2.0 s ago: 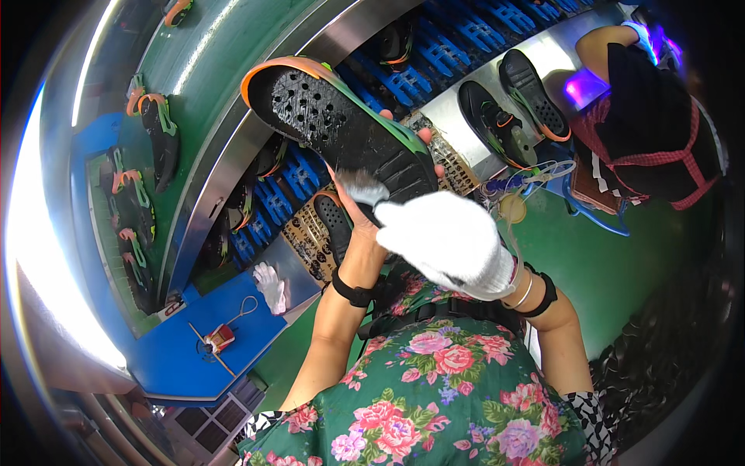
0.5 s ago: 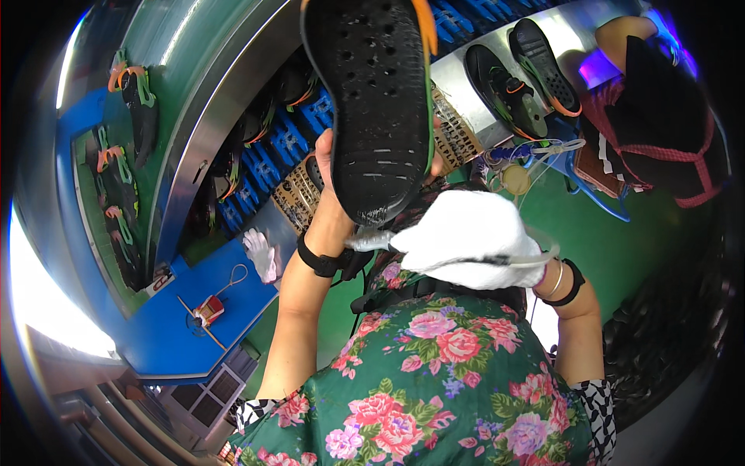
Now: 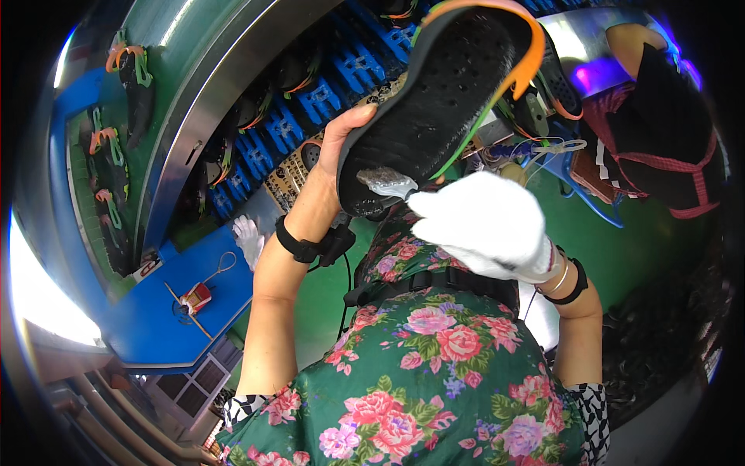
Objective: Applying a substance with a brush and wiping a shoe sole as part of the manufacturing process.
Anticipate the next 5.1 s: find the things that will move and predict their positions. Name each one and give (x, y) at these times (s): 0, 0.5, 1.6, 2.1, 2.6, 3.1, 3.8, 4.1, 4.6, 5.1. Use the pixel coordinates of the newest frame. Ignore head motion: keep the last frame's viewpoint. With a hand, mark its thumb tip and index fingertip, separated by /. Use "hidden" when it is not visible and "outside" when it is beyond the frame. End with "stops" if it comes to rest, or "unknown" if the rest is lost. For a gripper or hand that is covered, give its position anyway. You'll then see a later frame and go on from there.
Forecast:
glue brush with black handle: (417, 193) (407, 214) (481, 66) (417, 235) (481, 216) (475, 178) (466, 168) stops
black sole with orange-green trim: (440, 107) (450, 129) (421, 117) (384, 92) (307, 102) (272, 122) (336, 109) (330, 117) (317, 113) (306, 117)
left hand: (351, 102)/(418, 103) (382, 114)/(420, 126) (377, 110)/(436, 114) (331, 96)/(403, 89) (280, 117)/(341, 95) (267, 150)/(283, 92) (306, 213)/(354, 140) (307, 226)/(354, 139) (310, 250)/(311, 118) (312, 280)/(286, 108)
right hand: (442, 240)/(422, 223) (435, 257)/(414, 252) (487, 109)/(475, 88) (426, 255)/(415, 243) (501, 226)/(508, 213) (487, 180)/(483, 168) (478, 169)/(475, 155) (476, 170)/(473, 157) (473, 172)/(469, 159) (471, 174)/(467, 160)

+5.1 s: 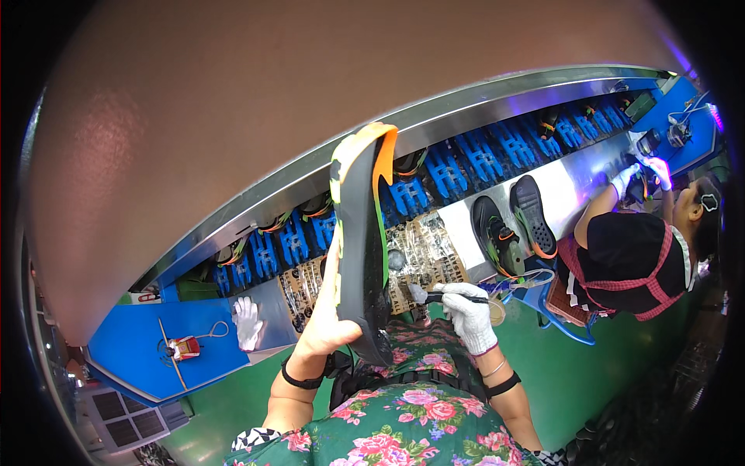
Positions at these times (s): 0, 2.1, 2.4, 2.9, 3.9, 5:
glue brush with black handle: (442, 297) (435, 269) (434, 276) (430, 278) (381, 247) (383, 272)
black sole with orange-green trim: (363, 239) (233, 123) stops
black sole with orange-green trim: hidden (413, 21) (302, 152) (362, 246) (371, 272) (393, 264)
left hand: (359, 328)/(338, 226) (395, 2)/(399, 13) (308, 201)/(275, 166) (357, 266)/(375, 233) (324, 252)/(371, 237) (346, 265)/(406, 256)
right hand: (447, 299)/(446, 288) (428, 269)/(423, 263) (427, 278)/(422, 268) (441, 288)/(435, 277) (394, 280)/(388, 259) (408, 308)/(398, 282)

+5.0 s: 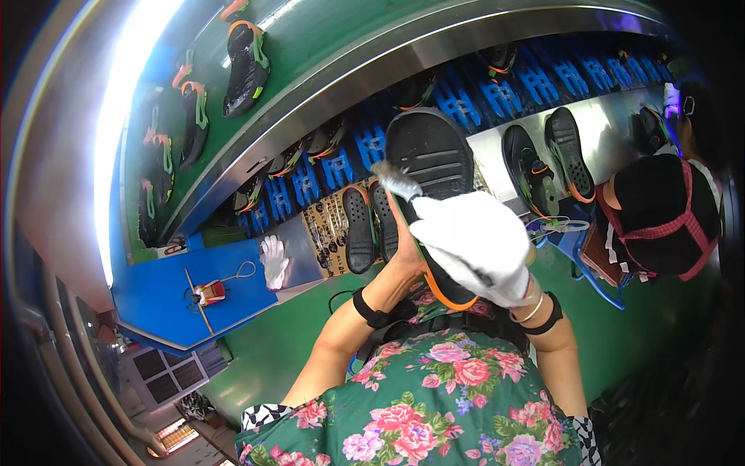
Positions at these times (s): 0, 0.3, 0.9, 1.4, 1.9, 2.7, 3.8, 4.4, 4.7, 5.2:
glue brush with black handle: (419, 199) (448, 205) (480, 224) (490, 231) (484, 243) (507, 234) (520, 244) (504, 247) (513, 240) (509, 247)
black sole with orange-green trim: (433, 192) (445, 191) (452, 194) (447, 189) (433, 170) (442, 155) (469, 142) (452, 140) (477, 137) (472, 138)
left hand: (381, 194)/(447, 184) (418, 205)/(468, 198) (403, 190)/(484, 195) (434, 200)/(482, 198) (396, 187)/(465, 165) (405, 159)/(468, 145) (461, 146)/(498, 151) (398, 135)/(487, 138) (459, 143)/(505, 149) (414, 146)/(502, 145)
right hand: (448, 241)/(436, 211) (464, 251)/(454, 229) (488, 264)/(479, 246) (500, 269)/(495, 250) (501, 273)/(498, 255) (518, 263)/(519, 245) (529, 264)/(531, 250) (510, 279)/(512, 270) (518, 277)/(519, 268) (514, 283)/(516, 271)

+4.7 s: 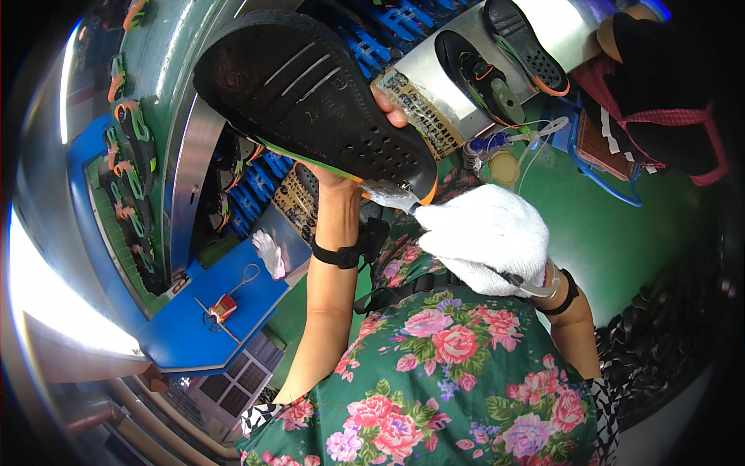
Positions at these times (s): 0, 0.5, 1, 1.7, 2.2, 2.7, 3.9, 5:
glue brush with black handle: (417, 209) (412, 220) (416, 228) (436, 243) (431, 234) (444, 251) (412, 223) (422, 154)
black sole with orange-green trim: (317, 107) (318, 107) (306, 123) (305, 127) (314, 116) (352, 101) (436, 134) (395, 134)
left hand: (294, 129)/(368, 96) (258, 155)/(366, 92) (274, 159)/(362, 106) (271, 175)/(364, 113) (284, 150)/(367, 98) (314, 115)/(390, 87) (386, 80)/(442, 114) (326, 142)/(371, 126)
right hand: (440, 249)/(424, 247) (435, 260)/(418, 254) (439, 271)/(419, 265) (454, 257)/(449, 245) (454, 263)/(451, 262) (466, 268)/(460, 257) (445, 255)/(418, 249) (437, 194)/(423, 174)

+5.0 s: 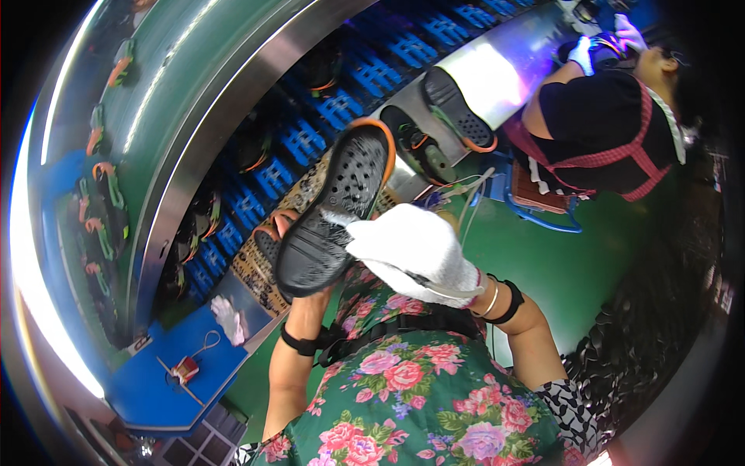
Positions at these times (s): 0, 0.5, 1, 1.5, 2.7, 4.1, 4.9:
glue brush with black handle: (355, 226) (318, 213) (303, 202) (298, 242) (333, 241) (350, 251) (343, 270)
black sole with orange-green trim: (334, 210) (302, 211) (294, 210) (287, 198) (266, 179) (347, 172) (360, 176)
left hand: (278, 218)/(314, 204) (278, 226)/(351, 185) (293, 218)/(343, 188) (285, 215)/(338, 179) (251, 196)/(287, 140) (278, 189)/(333, 168) (296, 189)/(329, 189)
right hand: (370, 256)/(356, 241) (352, 259)/(322, 240) (345, 255)/(305, 231) (330, 276)/(304, 266) (363, 279)/(343, 268) (378, 283)/(364, 273) (371, 299)/(354, 292)

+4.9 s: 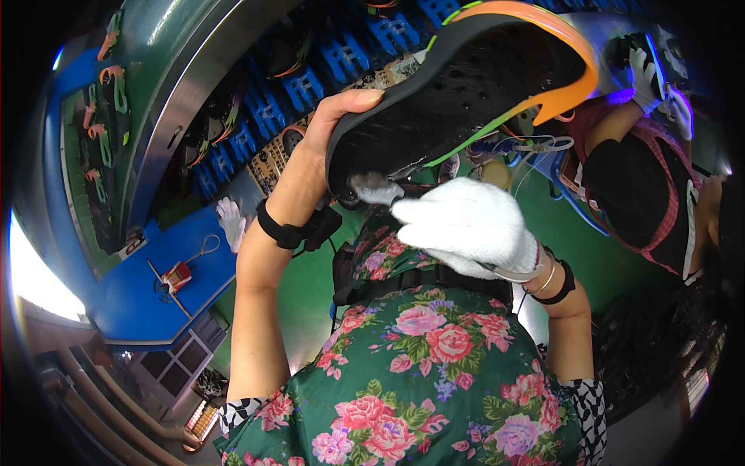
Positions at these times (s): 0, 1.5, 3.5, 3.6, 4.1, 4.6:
glue brush with black handle: (399, 200) (487, 178) (427, 146) (441, 150) (435, 167) (411, 121)
black sole with orange-green trim: (460, 96) (258, 121) (138, 25) stops
black sole with orange-green trim: hidden hidden outside (194, 29) (355, 134) (384, 146)
left hand: (359, 90)/(401, 99) (264, 160)/(284, 142) outside (221, 84)/(216, 27) (356, 173)/(368, 125) (307, 140)/(368, 97)
right hand: (421, 242)/(407, 231) (502, 185)/(507, 170) (422, 149)/(413, 138) (437, 151)/(429, 138) (439, 183)/(432, 160) (435, 168)/(427, 143)

